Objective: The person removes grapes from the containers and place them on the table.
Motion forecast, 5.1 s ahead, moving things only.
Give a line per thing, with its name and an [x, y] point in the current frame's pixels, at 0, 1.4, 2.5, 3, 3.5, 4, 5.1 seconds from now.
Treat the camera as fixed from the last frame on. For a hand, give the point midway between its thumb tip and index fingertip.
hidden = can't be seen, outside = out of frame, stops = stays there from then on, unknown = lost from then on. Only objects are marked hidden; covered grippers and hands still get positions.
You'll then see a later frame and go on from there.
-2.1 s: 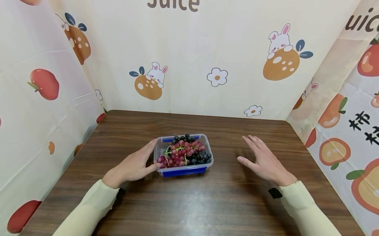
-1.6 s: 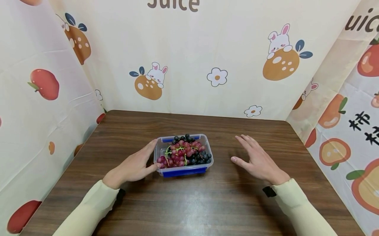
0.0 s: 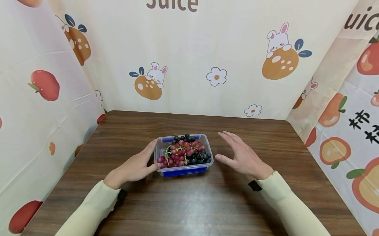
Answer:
right hand: [218, 146] [201, 148] [189, 150] [186, 151] [183, 150] [180, 150] [180, 153]

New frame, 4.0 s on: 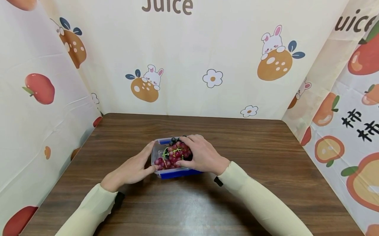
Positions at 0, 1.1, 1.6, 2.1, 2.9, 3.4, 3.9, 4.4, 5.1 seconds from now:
red grape bunch: [181, 151] [179, 152] [178, 153] [178, 153] [181, 146] [184, 141] [189, 136] [197, 133] [207, 131]
right hand: [177, 152] [177, 155] [178, 152] [178, 152] [181, 146] [185, 141] [190, 135] [198, 132] [205, 131]

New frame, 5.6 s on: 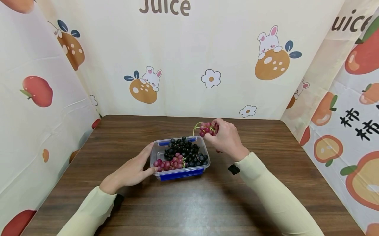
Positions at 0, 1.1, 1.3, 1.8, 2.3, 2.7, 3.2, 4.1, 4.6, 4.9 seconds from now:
red grape bunch: [210, 131] [218, 132] [219, 133] [220, 135] [221, 139] [221, 143] [220, 146] [222, 151] stops
right hand: [209, 130] [217, 131] [219, 131] [221, 134] [221, 139] [220, 145] [220, 148] [219, 149] [219, 144] [216, 139]

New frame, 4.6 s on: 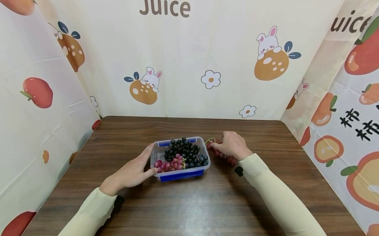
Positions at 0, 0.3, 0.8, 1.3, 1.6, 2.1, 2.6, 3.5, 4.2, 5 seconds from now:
right hand: [219, 145] [216, 140] [208, 137] [198, 139] [194, 139] [189, 141] [186, 142] [183, 144] [181, 146] [181, 147]

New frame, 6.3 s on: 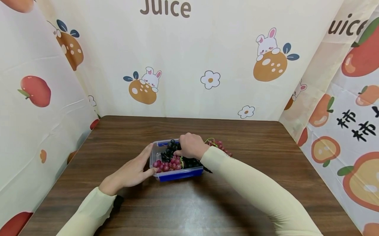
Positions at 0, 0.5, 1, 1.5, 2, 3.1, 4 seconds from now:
black grape bunch: [175, 147] [175, 147] [175, 147] [175, 146] [176, 145] [182, 136] [198, 127]
right hand: [179, 154] [180, 155] [181, 151] [182, 151] [184, 149] [190, 138] [205, 130]

